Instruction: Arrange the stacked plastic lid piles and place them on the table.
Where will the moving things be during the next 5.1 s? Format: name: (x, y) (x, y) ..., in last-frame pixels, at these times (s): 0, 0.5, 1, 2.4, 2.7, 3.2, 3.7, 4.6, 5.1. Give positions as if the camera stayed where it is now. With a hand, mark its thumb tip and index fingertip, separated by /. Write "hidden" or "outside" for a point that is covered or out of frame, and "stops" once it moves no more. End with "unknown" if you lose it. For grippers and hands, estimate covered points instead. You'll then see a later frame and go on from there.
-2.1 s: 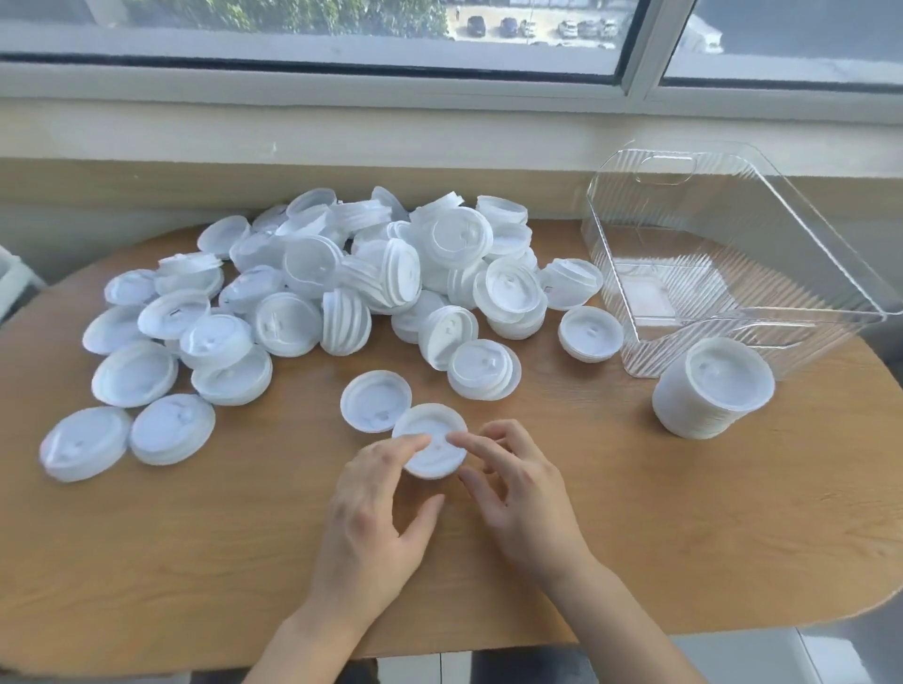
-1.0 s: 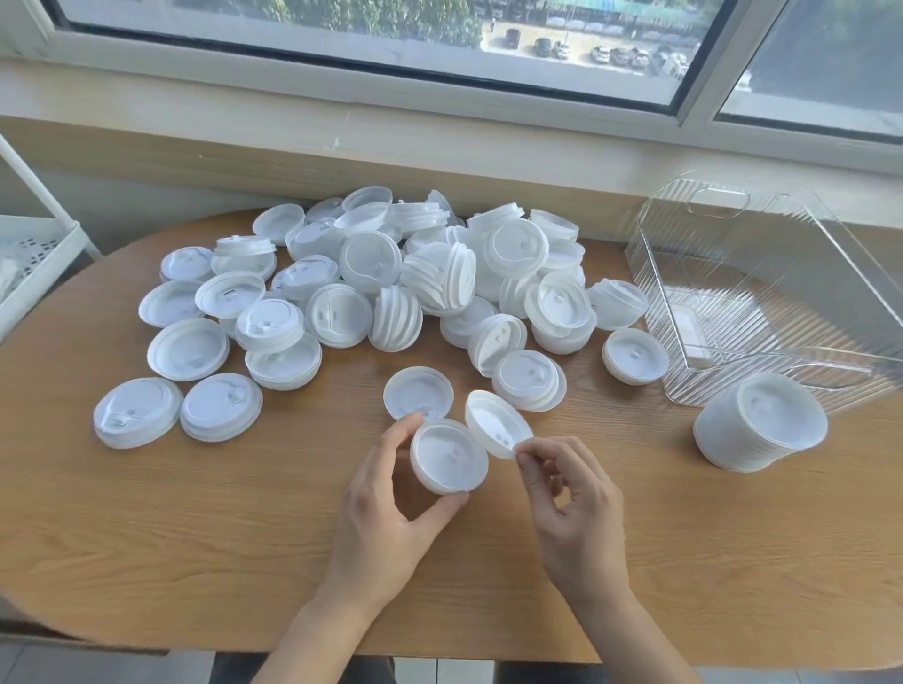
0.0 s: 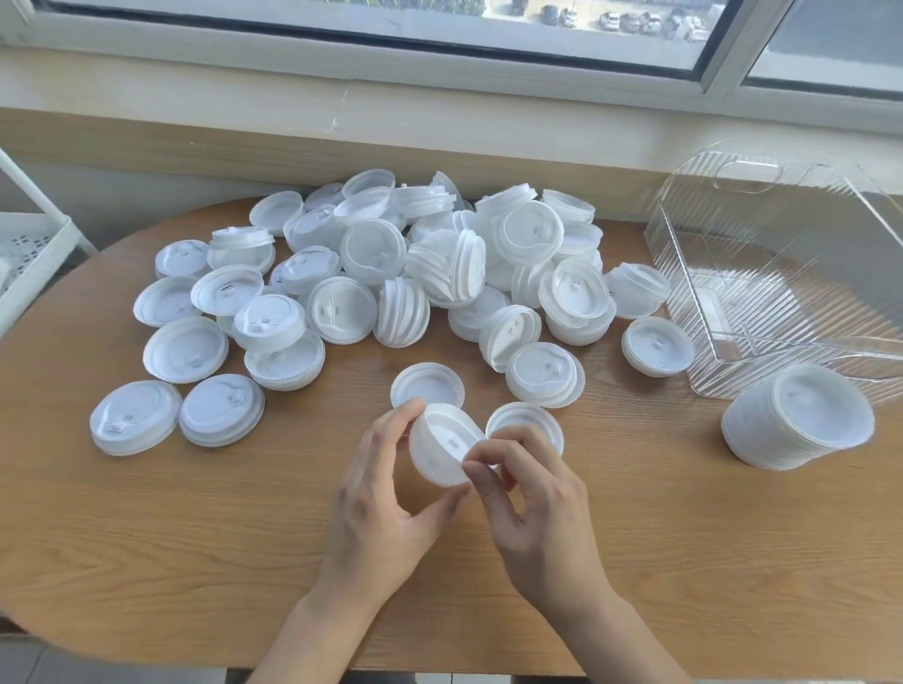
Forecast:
short stack of white plastic lids: (440, 448) (428, 386) (435, 399) (436, 485) (438, 483) (441, 481) (446, 478) (447, 472) (447, 459)
white plastic lid: (525, 430) (525, 430) (525, 430) (525, 430) (525, 430) (524, 438) (524, 435) (447, 462) (447, 450)
white plastic lid: (454, 439) (573, 444) (567, 444) (439, 474) (440, 480) (441, 480) (446, 477) hidden hidden
left hand: (467, 484)/(420, 407) (450, 415)/(397, 353) (463, 423)/(400, 348) (443, 542)/(399, 427) (438, 529)/(399, 429) (443, 532)/(401, 430) (457, 527)/(411, 422) (445, 512)/(413, 425) (466, 508)/(424, 412)
right hand: (473, 459)/(471, 464) (593, 479)/(588, 478) (591, 479)/(582, 477) (464, 509)/(463, 503) (460, 505)/(476, 448) (484, 492)/(495, 450) (529, 486)/(530, 486) (475, 487)/(483, 434) (495, 462)/(512, 411)

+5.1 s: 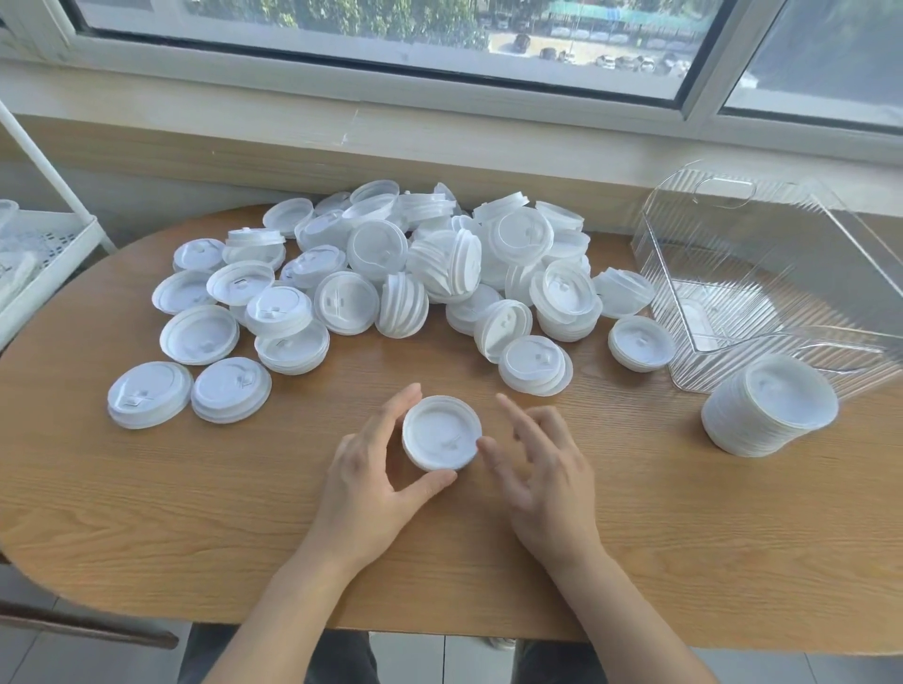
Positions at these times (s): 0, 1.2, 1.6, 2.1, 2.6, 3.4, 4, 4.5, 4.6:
short stack of white plastic lids: (442, 433) (457, 440) (457, 454) (465, 449) (463, 444) (467, 440) (469, 438) (463, 434) (462, 434)
few nested white plastic lids: (532, 362) (530, 441) (479, 449) (465, 446) (463, 443) (467, 437) hidden hidden hidden
white plastic lid: hidden (545, 371) (545, 371) (545, 371) (545, 371) (551, 383) (471, 434) (463, 432) (462, 431)
left hand: (458, 478)/(420, 390) (467, 488)/(433, 389) (473, 499)/(436, 399) (472, 488)/(437, 395) (461, 468)/(441, 404) (470, 476)/(437, 397) (470, 483)/(438, 399) (455, 463)/(441, 400) (456, 463)/(439, 402)
right hand: (486, 436)/(503, 394) (499, 477)/(553, 385) (446, 483)/(496, 386) (469, 454)/(494, 395) (463, 449)/(481, 392) (552, 414)/(555, 413) (500, 458)/(496, 433) (495, 447)/(497, 392) (495, 445)/(494, 395)

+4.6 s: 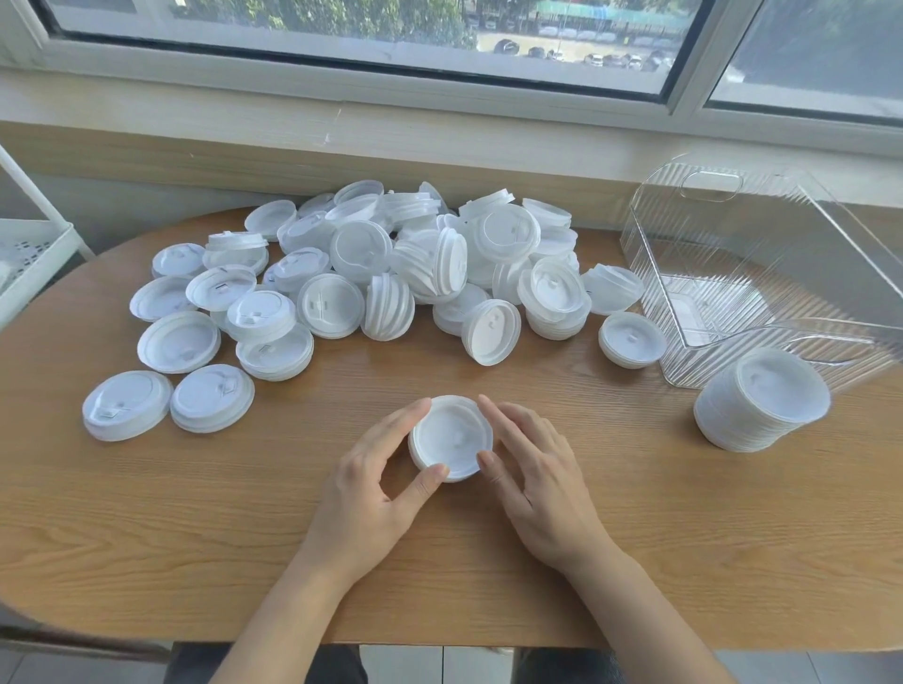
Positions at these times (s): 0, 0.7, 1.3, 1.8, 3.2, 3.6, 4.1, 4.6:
white plastic lid: (491, 331) (491, 331) (492, 327) (482, 344) (443, 435) stops
white plastic lid: hidden hidden hidden hidden (507, 355) (507, 355) (512, 360) (486, 380)
left hand: (444, 467)/(427, 404) (463, 478)/(423, 393) (455, 477)/(415, 396) (457, 479)/(416, 397) (446, 466)/(423, 398) (460, 478)/(417, 391) stops
right hand: (484, 448)/(482, 396) (489, 375)/(490, 355) (475, 362)/(479, 357) (493, 381)/(496, 383) (472, 447)/(473, 397) (518, 391)/(523, 364) (513, 391)/(512, 392) (489, 409)/(491, 416)

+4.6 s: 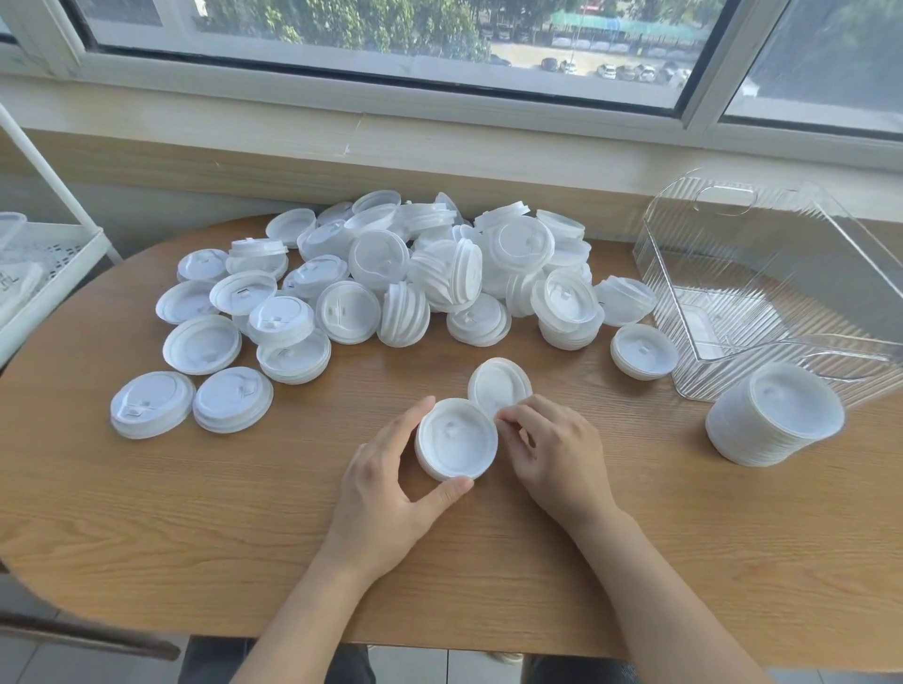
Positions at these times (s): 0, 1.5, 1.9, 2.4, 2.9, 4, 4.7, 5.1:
short stack of white plastic lids: (456, 440) (454, 435) (453, 438) (454, 434) (453, 435) (455, 436) (478, 413) (522, 391)
white plastic lid: (499, 388) (456, 433) (454, 436) (456, 432) (455, 433) hidden hidden hidden
white plastic lid: hidden (507, 402) (507, 402) (512, 404) (514, 401) (457, 433) (480, 409) (525, 386)
left hand: (472, 483)/(433, 401) (457, 457)/(434, 400) (458, 463)/(433, 402) (470, 478)/(429, 396) (470, 482)/(427, 397) (454, 460)/(427, 398) (509, 455)/(460, 370) (545, 437)/(508, 351)
right hand: (502, 417)/(503, 423) (489, 444)/(490, 395) (479, 445)/(485, 399) (512, 440)/(512, 433) (524, 434)/(521, 429) (490, 435)/(487, 395) (560, 400)/(568, 374) (635, 378)/(643, 361)

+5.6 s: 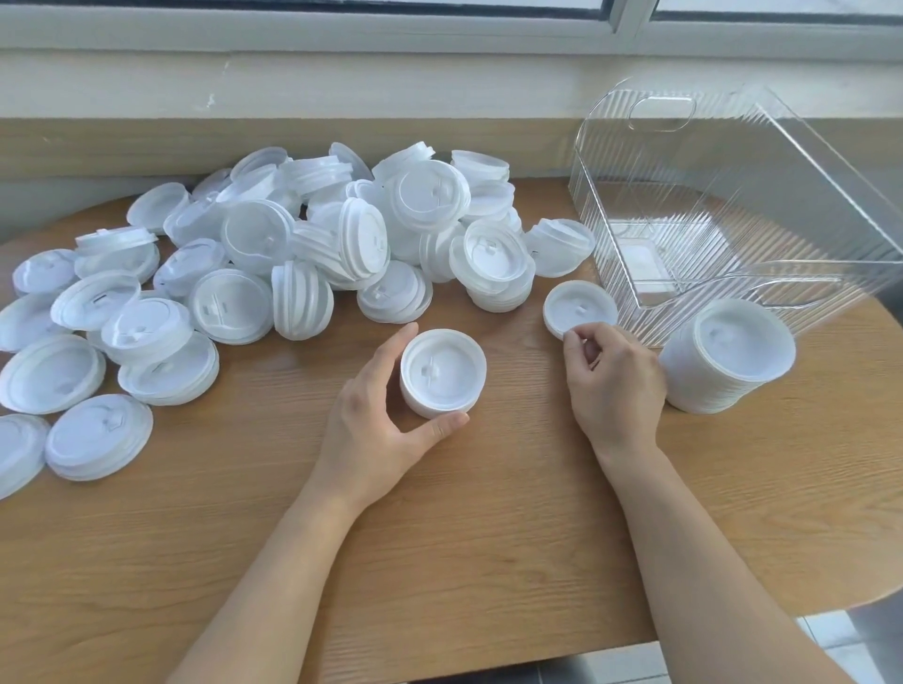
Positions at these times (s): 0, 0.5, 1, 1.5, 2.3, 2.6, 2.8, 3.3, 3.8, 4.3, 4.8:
short stack of white plastic lids: (443, 374) (437, 379) (423, 418) (424, 411) (434, 398) (434, 396) (433, 395) (432, 399) stops
white plastic lid: (580, 309) (579, 319) (437, 387) (423, 407) (434, 393) (433, 390) (432, 390) (431, 395) (425, 398) hidden hidden
pair of nested white plastic lids: hidden hidden (574, 330) (574, 330) (574, 330) (577, 327) (575, 327) (518, 353) (474, 337) (418, 389) (418, 392)
left hand: (468, 422)/(419, 329) (464, 426)/(415, 335) (452, 466)/(404, 364) (439, 441)/(402, 358) (457, 444)/(407, 348) (456, 445)/(407, 350) (455, 446)/(406, 352) (456, 450)/(408, 353) (456, 450)/(404, 353) (454, 447)/(411, 360) (432, 436)/(395, 351)
right hand: (577, 334)/(574, 340) (581, 338)/(574, 340) (461, 423)/(452, 419) (459, 411)/(472, 348) (525, 366)/(536, 337) (561, 357)/(569, 348) (563, 354)/(565, 357) (516, 384)/(516, 393) (500, 379)/(495, 383) (447, 422)/(444, 421) (485, 382)/(476, 356)

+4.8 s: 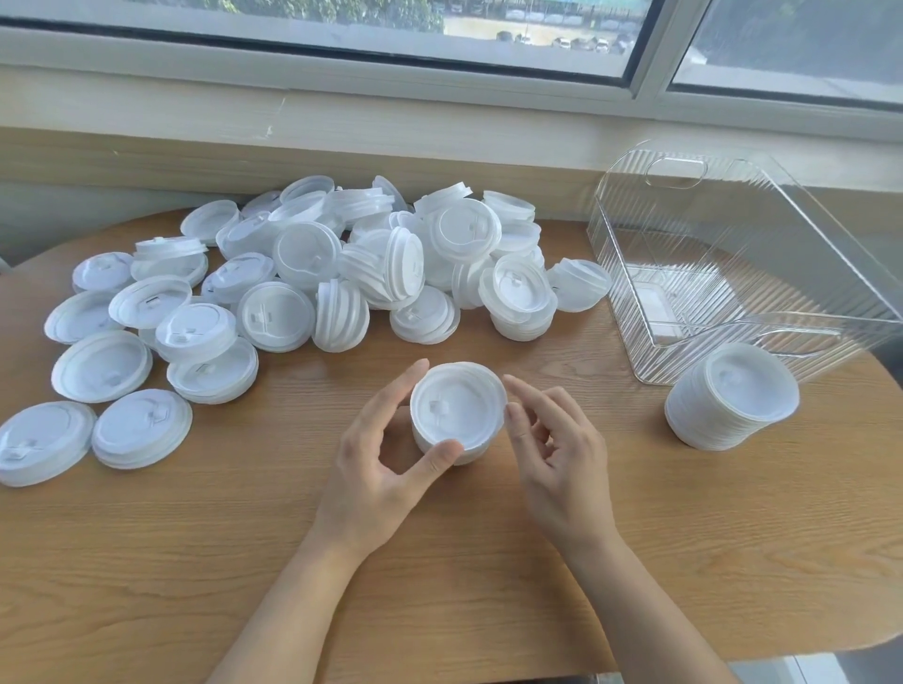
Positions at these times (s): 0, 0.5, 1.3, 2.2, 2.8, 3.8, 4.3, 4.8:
short stack of white plastic lids: (457, 412) (457, 412) (456, 410) (460, 381) stops
pair of nested white plastic lids: (459, 405) (459, 406) (457, 404) (464, 371) (451, 368) hidden hidden hidden
white plastic lid: (516, 286) (516, 286) (516, 286) (516, 286) (512, 284) (451, 371) stops
left hand: (463, 448)/(431, 367) (464, 445)/(434, 368) (458, 439)/(435, 367) (474, 423)/(442, 339) (466, 421)/(431, 339) (471, 421)/(434, 336) (454, 400)/(431, 332) (425, 378)/(433, 336)
right hand: (513, 403)/(504, 378) (506, 405)/(493, 376) (487, 413)/(491, 369) (537, 309)/(539, 283) (526, 310)/(523, 308) (491, 391)/(487, 396) (478, 386)/(479, 336) (483, 382)/(483, 336)

